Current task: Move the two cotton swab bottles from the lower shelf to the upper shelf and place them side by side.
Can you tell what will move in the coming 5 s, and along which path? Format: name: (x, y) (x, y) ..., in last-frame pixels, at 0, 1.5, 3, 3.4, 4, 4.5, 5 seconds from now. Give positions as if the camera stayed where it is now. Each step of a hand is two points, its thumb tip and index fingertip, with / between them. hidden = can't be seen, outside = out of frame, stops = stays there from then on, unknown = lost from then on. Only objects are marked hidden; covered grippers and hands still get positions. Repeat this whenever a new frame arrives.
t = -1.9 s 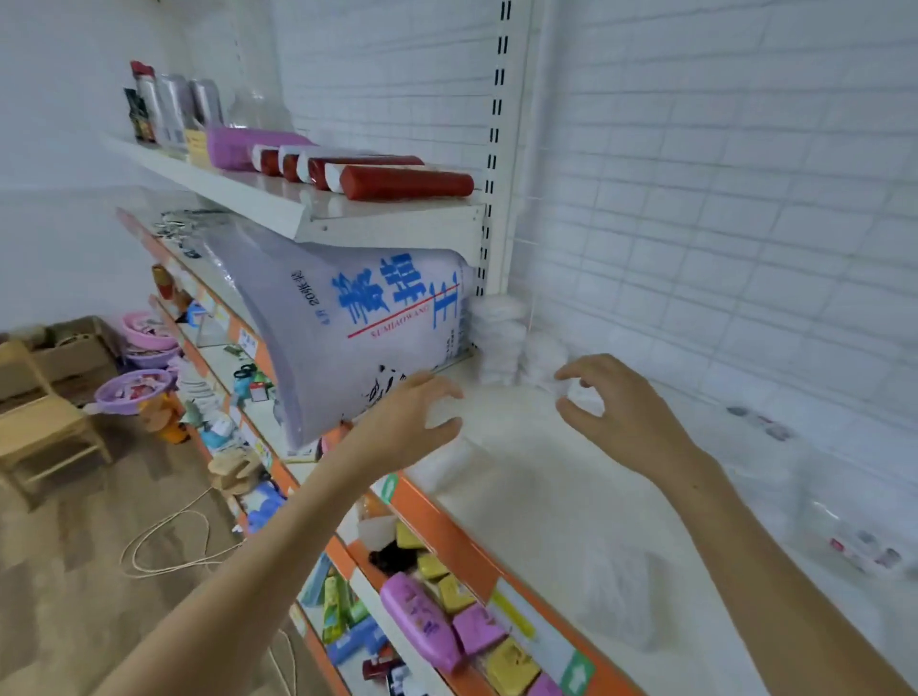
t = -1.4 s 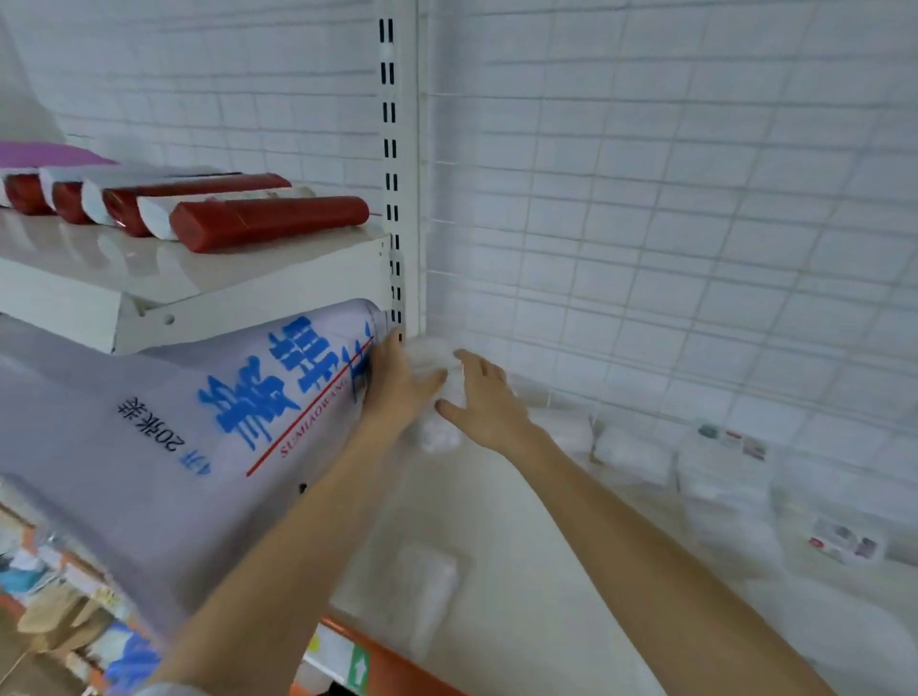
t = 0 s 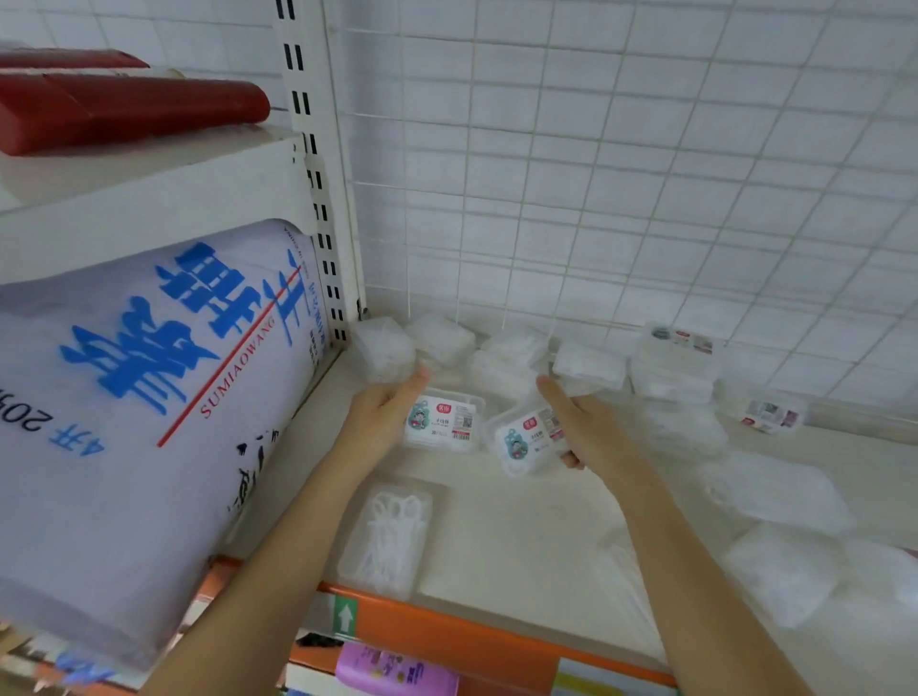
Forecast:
clear rectangular cotton swab box: (442, 420) (491, 484) hidden outside outside outside outside
clear rectangular cotton swab box: (525, 435) (621, 532) hidden hidden hidden outside outside
left hand: (427, 367)/(419, 422) (470, 520)/(485, 442) unknown
right hand: (538, 379)/(544, 431) (613, 580)/(645, 489) unknown

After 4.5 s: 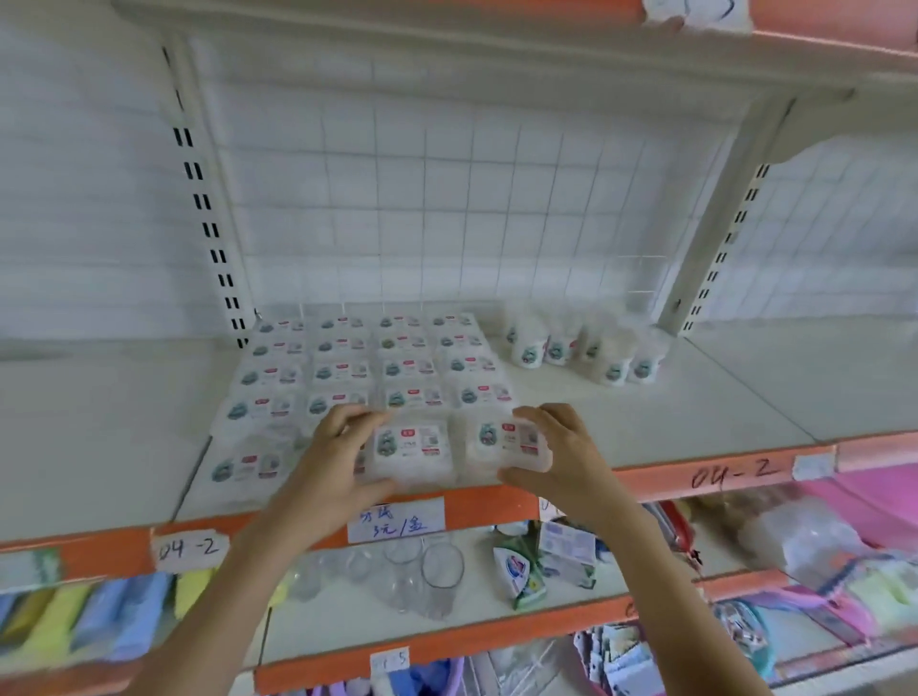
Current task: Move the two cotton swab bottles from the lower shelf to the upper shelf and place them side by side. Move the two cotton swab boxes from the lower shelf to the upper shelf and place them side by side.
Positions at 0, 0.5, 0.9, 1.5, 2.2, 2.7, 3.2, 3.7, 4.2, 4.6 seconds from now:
clear rectangular cotton swab box: (506, 442) (489, 423) (497, 419) (502, 422) hidden hidden hidden hidden hidden hidden
left hand: (401, 477)/(393, 405) (407, 475)/(401, 422) (407, 475)/(396, 432) (424, 482)/(398, 431) (360, 497)/(322, 478) outside unknown
right hand: (499, 473)/(511, 407) (491, 465)/(493, 393) (493, 461)/(492, 400) (499, 467)/(494, 400) (459, 464)/(436, 418) outside outside outside outside outside

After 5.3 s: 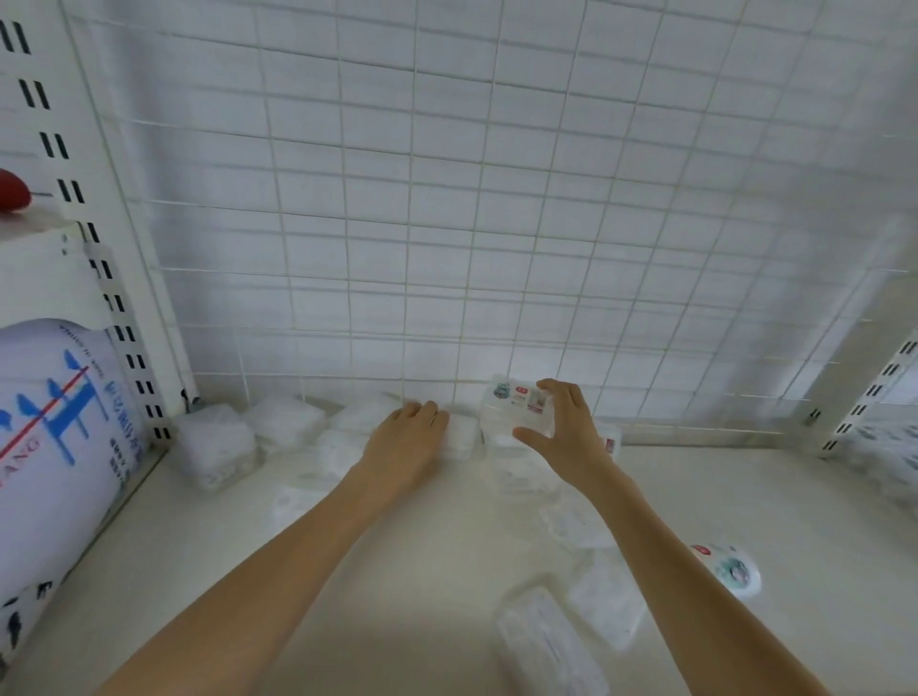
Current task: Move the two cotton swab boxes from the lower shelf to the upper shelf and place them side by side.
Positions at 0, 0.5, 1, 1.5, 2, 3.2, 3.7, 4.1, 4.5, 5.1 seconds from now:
clear rectangular cotton swab box: (453, 433) (404, 521) (369, 564) (368, 567) (528, 587) outside outside outside outside outside
clear rectangular cotton swab box: (516, 409) (502, 487) (463, 549) (463, 550) (700, 626) outside outside outside outside outside
left hand: (396, 481)/(418, 448) (398, 517)/(395, 499) (364, 575)/(364, 514) (363, 599)/(368, 514) (523, 639)/(523, 526) outside outside outside outside outside
right hand: (515, 430)/(537, 382) (502, 522)/(505, 450) (460, 590)/(454, 496) (462, 585)/(459, 507) (683, 683)/(709, 574) outside outside outside outside outside

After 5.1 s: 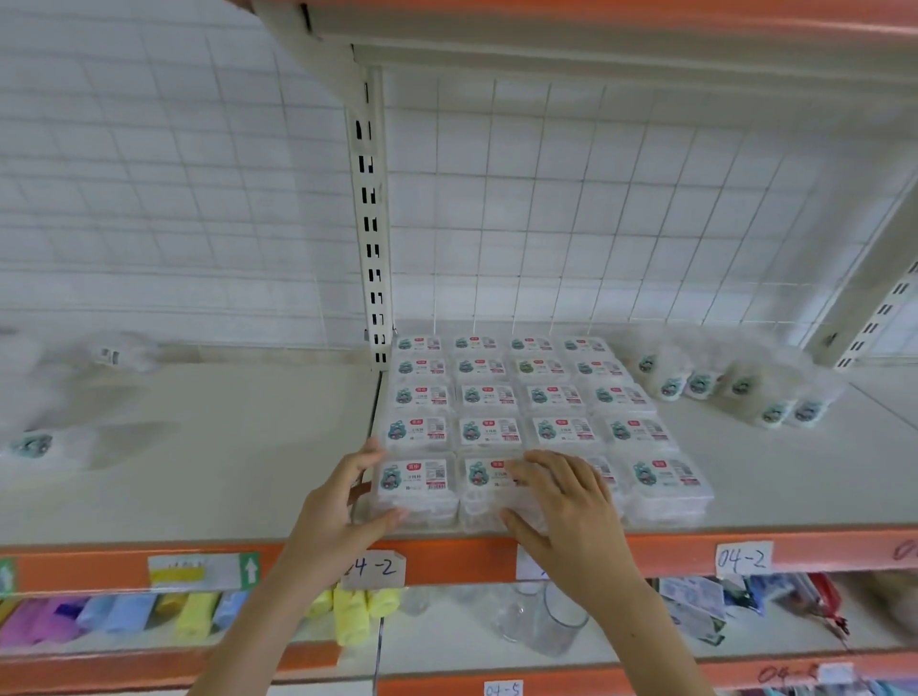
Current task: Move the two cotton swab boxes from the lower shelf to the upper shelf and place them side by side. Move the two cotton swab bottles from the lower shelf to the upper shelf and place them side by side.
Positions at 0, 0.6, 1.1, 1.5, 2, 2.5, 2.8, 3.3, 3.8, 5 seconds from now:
left hand: (410, 514)/(396, 455) (376, 519)/(352, 458) outside outside outside outside outside outside outside outside
right hand: (506, 508)/(513, 469) (511, 516)/(511, 471) outside outside outside outside outside outside outside outside

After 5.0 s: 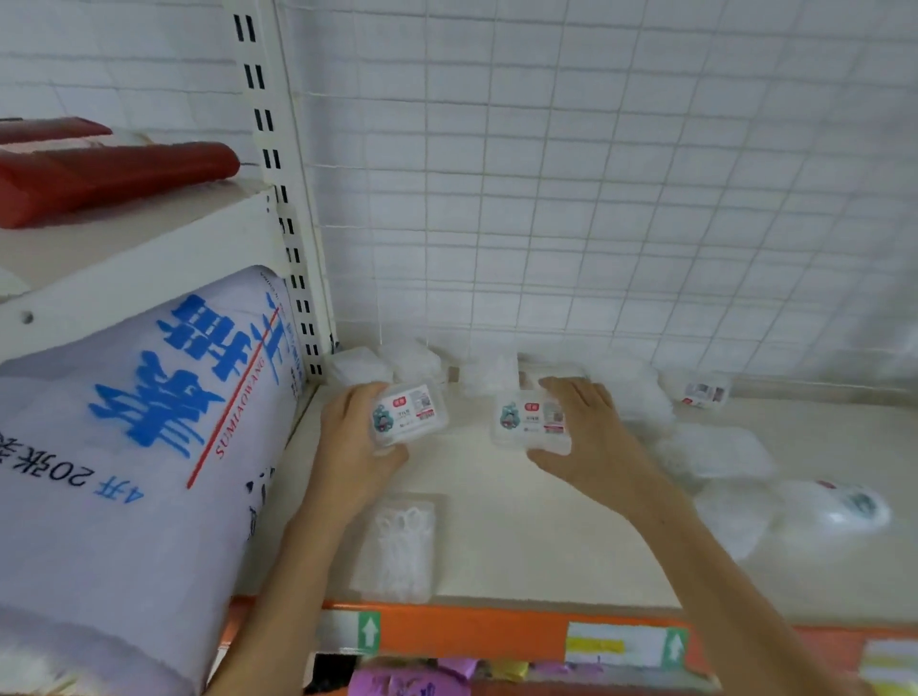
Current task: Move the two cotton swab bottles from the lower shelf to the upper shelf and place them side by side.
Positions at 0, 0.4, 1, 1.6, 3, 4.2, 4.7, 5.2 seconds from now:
clear rectangular cotton swab box: (407, 415) (614, 470) outside outside outside outside outside outside
clear rectangular cotton swab box: (531, 419) (799, 540) hidden hidden outside outside outside outside
left hand: (397, 449)/(386, 385) (604, 516)/(611, 427) outside outside outside outside outside outside
right hand: (526, 443)/(537, 375) (771, 582)/(818, 497) unknown

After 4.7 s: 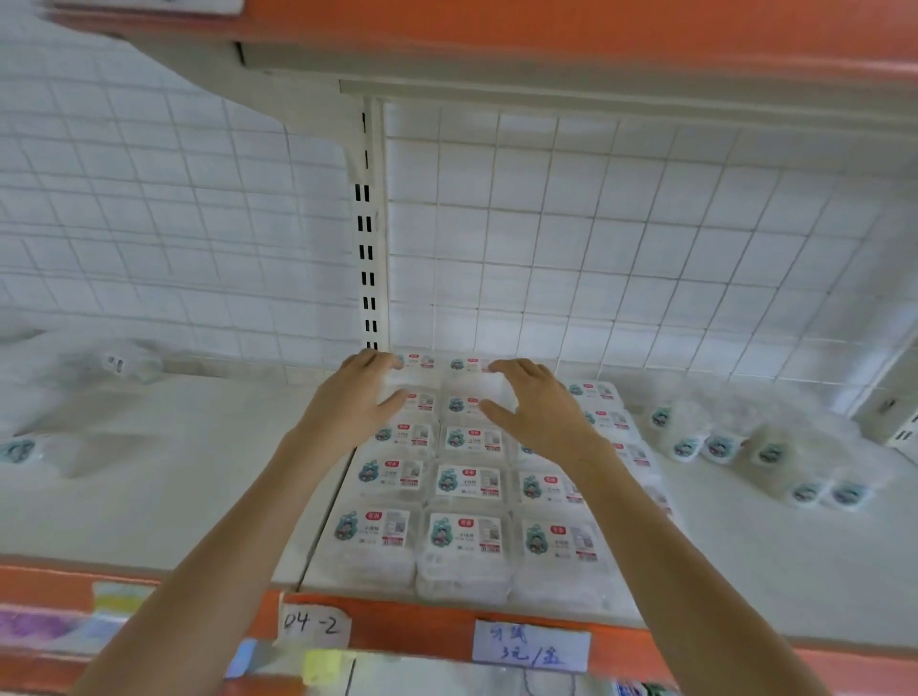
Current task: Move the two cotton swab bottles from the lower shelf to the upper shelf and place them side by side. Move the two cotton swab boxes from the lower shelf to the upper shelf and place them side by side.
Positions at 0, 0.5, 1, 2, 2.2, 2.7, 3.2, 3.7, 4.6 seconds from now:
left hand: (408, 386)/(402, 357) outside outside outside outside outside outside outside outside
right hand: (481, 396)/(491, 360) outside/(442, 691) outside outside outside outside outside outside outside

